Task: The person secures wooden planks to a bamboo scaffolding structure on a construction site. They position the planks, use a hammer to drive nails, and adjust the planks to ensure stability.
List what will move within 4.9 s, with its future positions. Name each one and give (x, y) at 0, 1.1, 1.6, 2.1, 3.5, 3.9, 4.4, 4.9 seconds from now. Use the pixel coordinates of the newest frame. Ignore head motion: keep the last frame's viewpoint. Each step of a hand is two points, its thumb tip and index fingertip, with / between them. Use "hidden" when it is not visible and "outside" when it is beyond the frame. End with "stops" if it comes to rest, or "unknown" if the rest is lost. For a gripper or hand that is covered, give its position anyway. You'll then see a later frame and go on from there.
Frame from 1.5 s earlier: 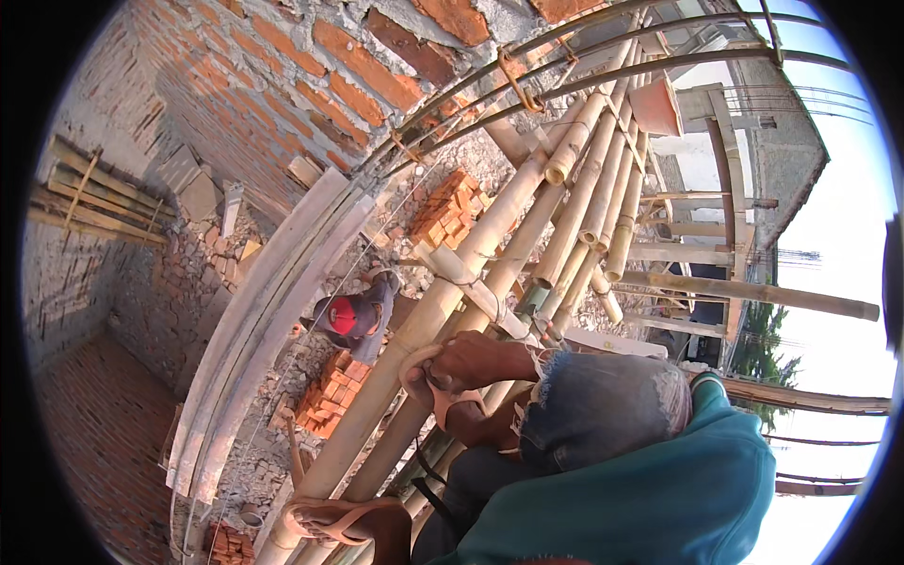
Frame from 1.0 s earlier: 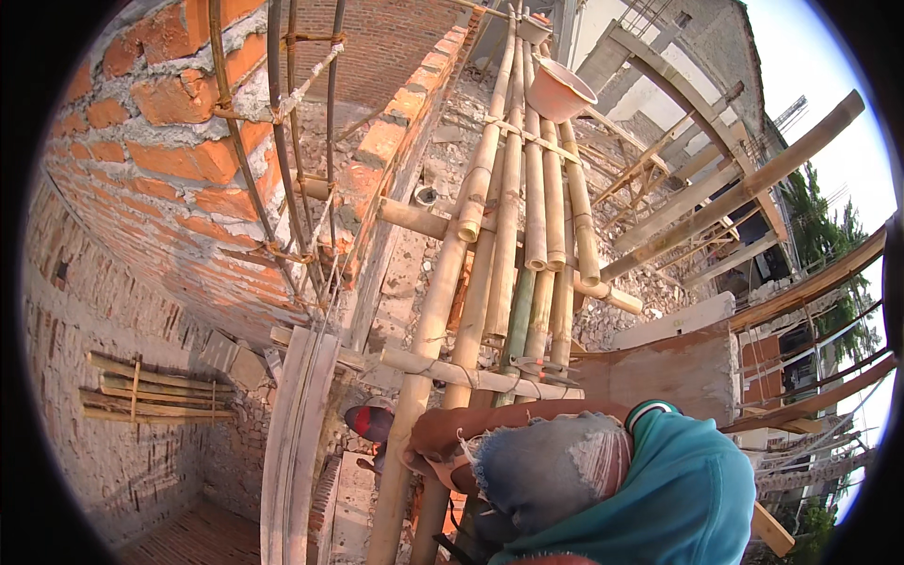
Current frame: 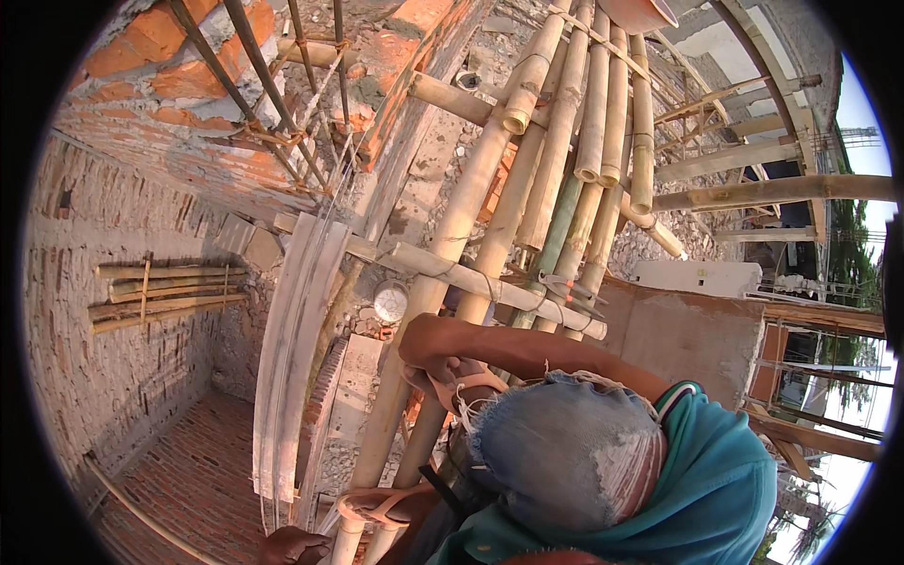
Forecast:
left hand: (320, 551)/(322, 539) (339, 527)/(346, 525) (394, 488)/(379, 507) (413, 489)/(377, 502) (407, 525)/(408, 514) (416, 510)/(418, 500) stops
right hand: (457, 375)/(435, 380) (509, 357)/(521, 357) (446, 373)/(453, 335) (472, 355)/(483, 321) (390, 291)/(378, 279) (401, 303)/(395, 291) (386, 297)/(386, 281) (392, 301)/(390, 286)

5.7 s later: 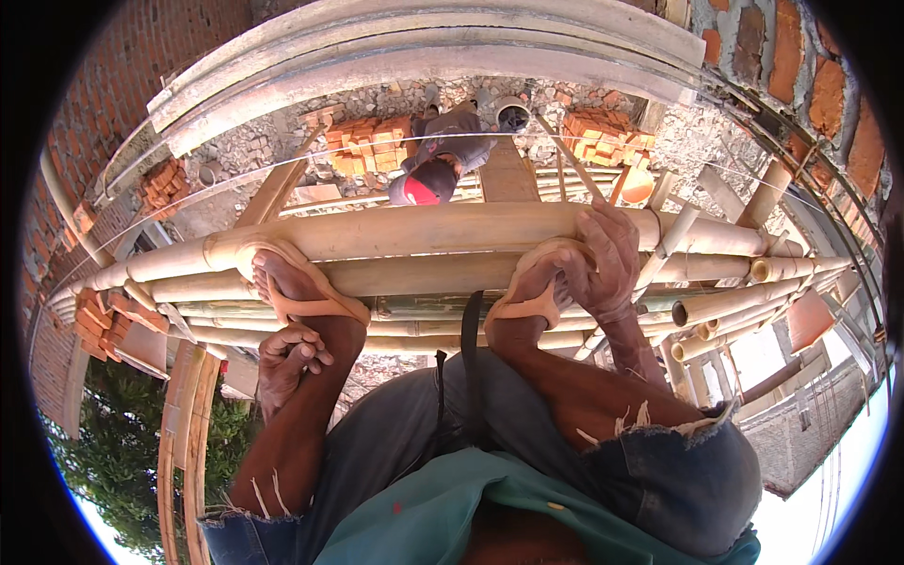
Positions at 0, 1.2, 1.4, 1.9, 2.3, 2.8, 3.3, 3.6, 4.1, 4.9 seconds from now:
long pale wooden formwork planks: (431, 51) (431, 51) (431, 51) (435, 23) (451, 27) (445, 30) (424, 48) (423, 30) stops
left hand: (304, 340)/(310, 335) (319, 345)/(321, 336) (321, 338)/(322, 328) (308, 331)/(311, 325) (307, 313)/(309, 307) (309, 333)/(311, 326) (290, 341)/(289, 329) (191, 387)/(196, 377) (229, 111)/(240, 131) (220, 107)/(241, 118)
right hand: (560, 247)/(577, 215) (672, 153)/(684, 137) (680, 129)/(682, 114) (662, 87)/(644, 83) (657, 82)/(643, 72) (665, 91)/(653, 78) (676, 92)/(658, 86) (678, 93)/(666, 85) stops

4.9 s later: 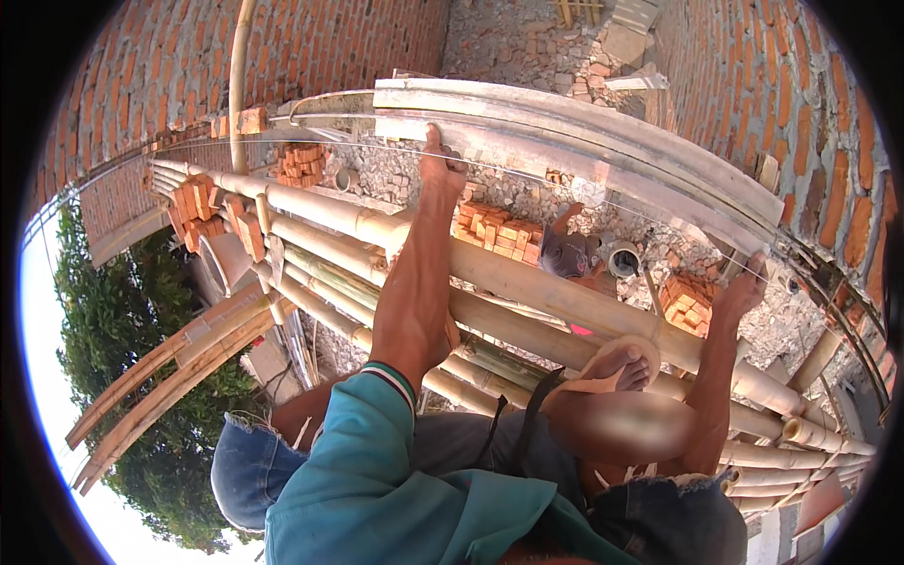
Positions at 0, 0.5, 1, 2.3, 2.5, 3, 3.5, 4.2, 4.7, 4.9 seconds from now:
long pale wooden formwork planks: (593, 144) (591, 144) (589, 139) (583, 147) (583, 146) (585, 137) (588, 137) (612, 153) stops
left hand: (425, 124)/(437, 144) (398, 119)/(418, 132) (392, 111)/(395, 126) (421, 95)/(407, 90) (434, 95)/(425, 86) (430, 97)/(425, 90) (395, 105)/(392, 121) (421, 102)/(419, 112) (635, 180)/(626, 161) (597, 167)/(594, 161)
right hand: (763, 255)/(755, 250) (761, 254)/(753, 249) (763, 253)/(753, 251) (767, 257)/(759, 256) (766, 257)/(758, 256) (763, 256)/(757, 253) (764, 254)/(755, 251) (752, 263)/(745, 252) (744, 261)/(756, 262) (738, 263)/(754, 268)

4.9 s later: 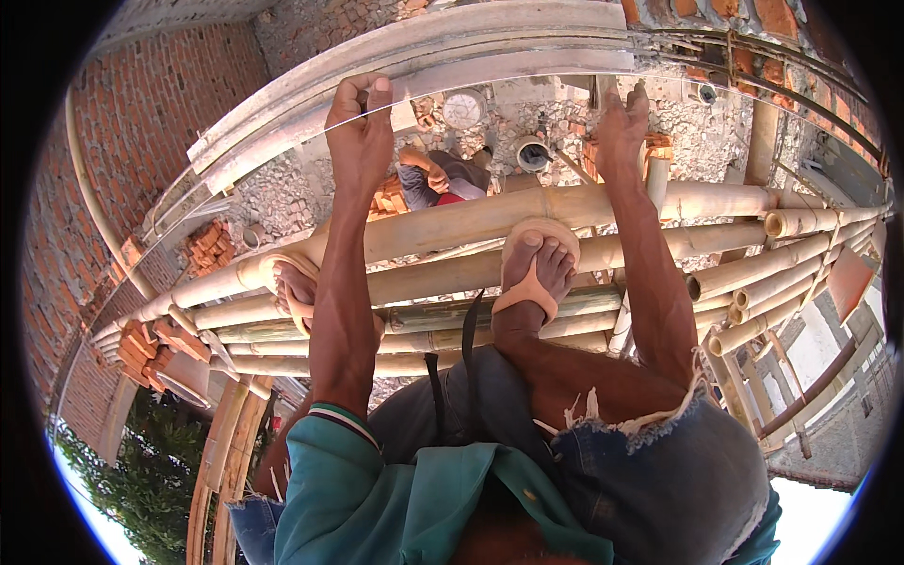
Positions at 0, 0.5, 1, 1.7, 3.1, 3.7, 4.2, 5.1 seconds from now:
long pale wooden formwork planks: (407, 71) (410, 70) (411, 59) (408, 65) (402, 62) (395, 56) (409, 56) (405, 56)
left hand: (388, 90)/(387, 86) (388, 141)/(396, 135) (443, 95)/(450, 92) (500, 61)/(488, 27) (497, 44)/(483, 6) (465, 4)/outside (473, 1)/outside (590, 15)/(576, 7)
right hand: (610, 90)/(635, 87) (533, 143)/(537, 128) (592, 97)/(618, 91) (614, 89)/(612, 79) (622, 84)/(617, 80) (560, 127)/(569, 112) (553, 161)/(563, 143) (586, 126)/(610, 85)

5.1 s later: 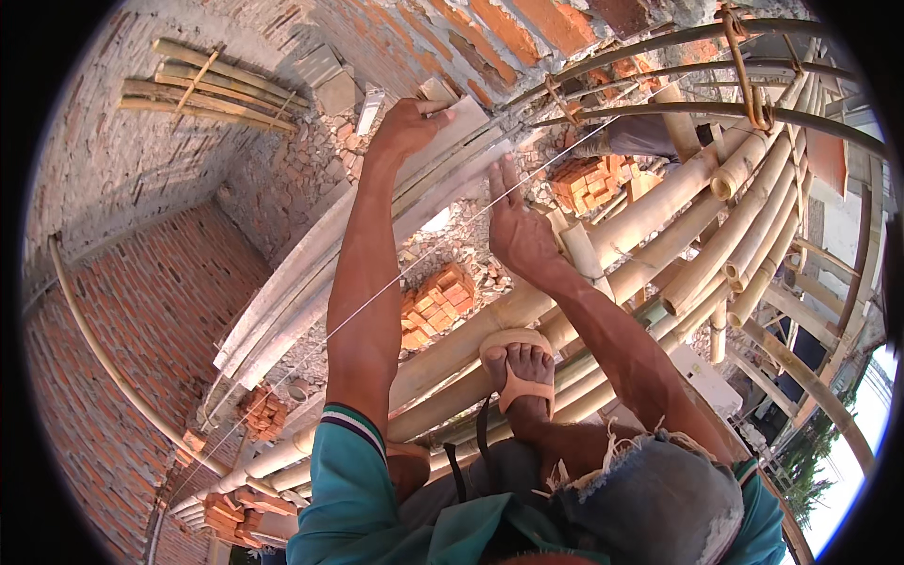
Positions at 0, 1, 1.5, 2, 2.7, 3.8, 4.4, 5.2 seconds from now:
claw hammer with orange handle: hidden hidden hidden hidden hidden hidden (479, 337) (644, 328)
left hand: (456, 116)/(445, 110) (458, 108)/(446, 110) (442, 103)/(426, 93) (473, 204)/(476, 196) (476, 245)/(479, 241) (455, 271)/(445, 268) (408, 420)/(395, 402) (495, 225)/(492, 211)
right hand: (506, 221)/(506, 170) (507, 219)/(505, 167) (508, 215)/(505, 165) (614, 170)/(610, 152) (559, 175)/(562, 177) (555, 169)/(555, 166) (448, 380)/(415, 395) (633, 378)/(625, 378)

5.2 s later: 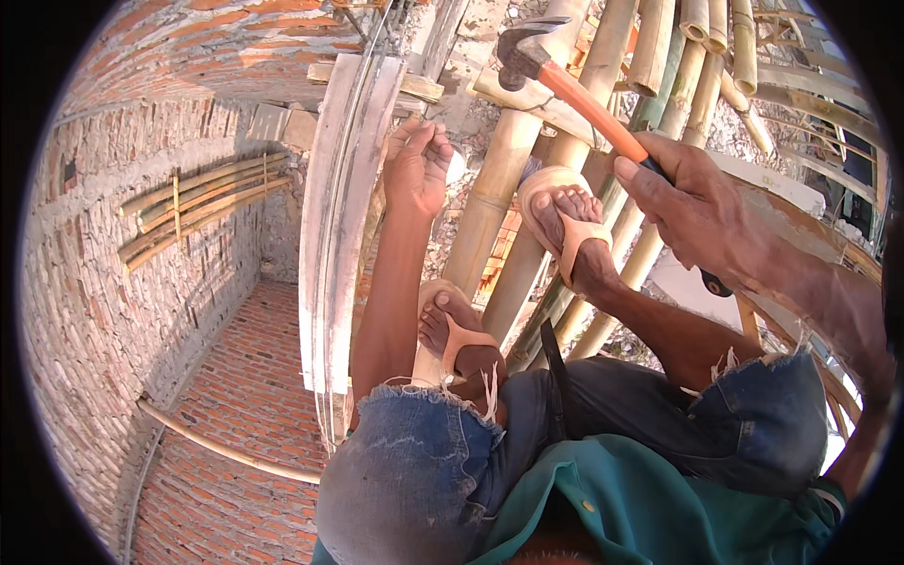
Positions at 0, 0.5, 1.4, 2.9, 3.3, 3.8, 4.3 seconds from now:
claw hammer with orange handle: (586, 107) (434, 93) (424, 116) (419, 121) stops
left hand: (427, 126)/(423, 118) (396, 78)/(393, 70) (394, 78)/(401, 68) (392, 84)/(404, 74) stops
right hand: (609, 163)/(617, 174) (425, 141)/(432, 144) (408, 160)/(414, 168) (401, 167)/(408, 172) stops

